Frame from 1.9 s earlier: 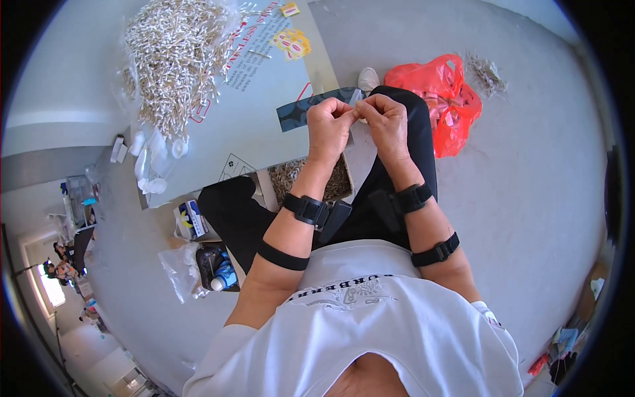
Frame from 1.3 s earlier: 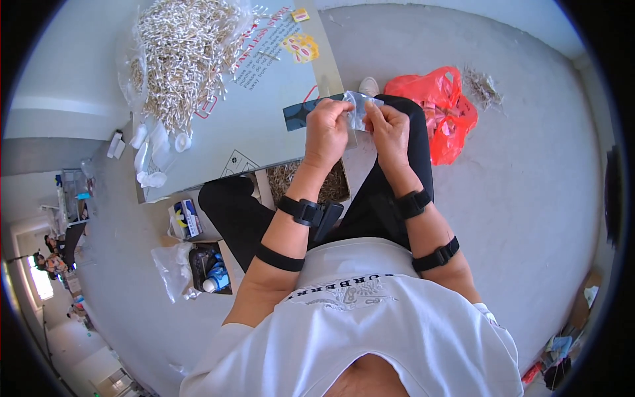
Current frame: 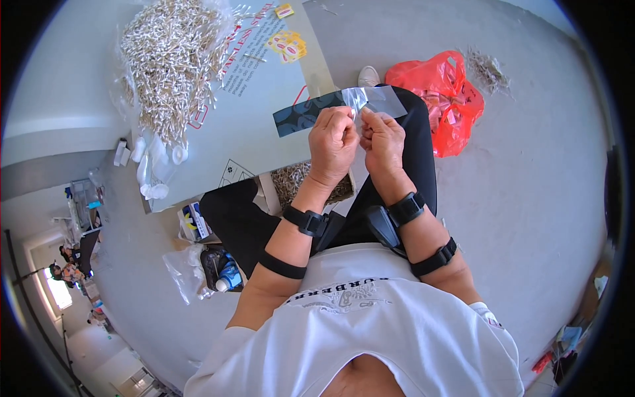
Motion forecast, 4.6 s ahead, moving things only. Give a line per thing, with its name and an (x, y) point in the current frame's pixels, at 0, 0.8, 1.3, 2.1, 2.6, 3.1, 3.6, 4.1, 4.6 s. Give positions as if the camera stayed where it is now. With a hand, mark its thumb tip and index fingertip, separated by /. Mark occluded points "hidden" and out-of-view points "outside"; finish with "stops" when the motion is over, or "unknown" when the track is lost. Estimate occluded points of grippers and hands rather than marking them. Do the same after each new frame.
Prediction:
small clear plastic bag: (373, 101) (389, 87) (379, 93) (349, 102) (336, 105) stops
single cotton swab: (255, 58) (255, 58) (255, 58) (255, 58) (255, 58) (255, 58) (247, 106) (224, 144) hidden
left hand: (350, 126)/(350, 127) (364, 90)/(362, 84) (354, 95)/(351, 89) (319, 106)/(312, 100) (305, 118)/(299, 110) (253, 142)/(246, 138) (220, 99)/(209, 100) (227, 117)/(226, 116) (227, 120)/(231, 121)
right hand: (365, 109)/(366, 119) (379, 97)/(381, 103) (367, 102)/(368, 110) (339, 115)/(349, 125) (360, 99)/(366, 87) (270, 68)/(278, 60) (260, 108)/(261, 96) (226, 203)/(220, 181) (239, 218)/(236, 201)

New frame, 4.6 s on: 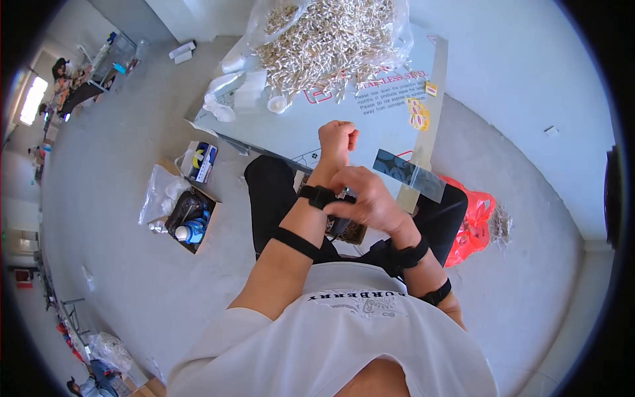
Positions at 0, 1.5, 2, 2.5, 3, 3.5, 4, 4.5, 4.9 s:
single cotton swab: hidden (355, 162) (364, 128) (369, 127) (376, 122) (376, 122) (376, 122) (376, 122) hidden
left hand: (352, 123)/(354, 126) (322, 128)/(320, 124) (347, 115)/(345, 110) (350, 124)/(352, 119) (354, 109)/(358, 105) (340, 164)/(340, 164) (377, 102)/(368, 101) (349, 135)/(351, 123) (373, 149)/(376, 141)
right hand: (331, 201)/(341, 188) (364, 177)/(366, 165) (368, 149)/(369, 144) (375, 150)/(379, 137) (378, 152)/(381, 145) (379, 154)/(383, 148) (374, 155)/(379, 148) (365, 149)/(375, 126) (377, 156)/(381, 145)

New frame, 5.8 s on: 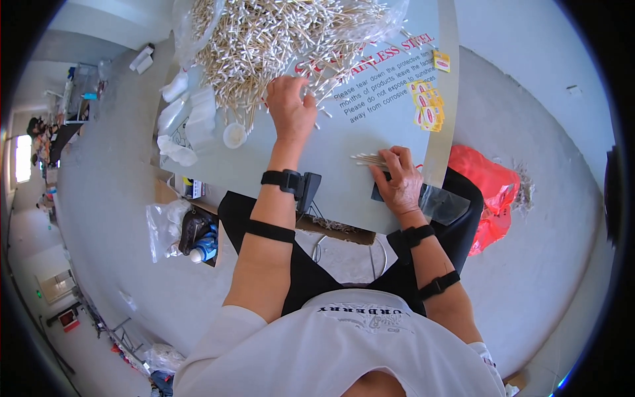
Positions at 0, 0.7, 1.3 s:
left hand: (310, 94)/(304, 86) (298, 86)/(296, 87) (324, 77)/(326, 73)

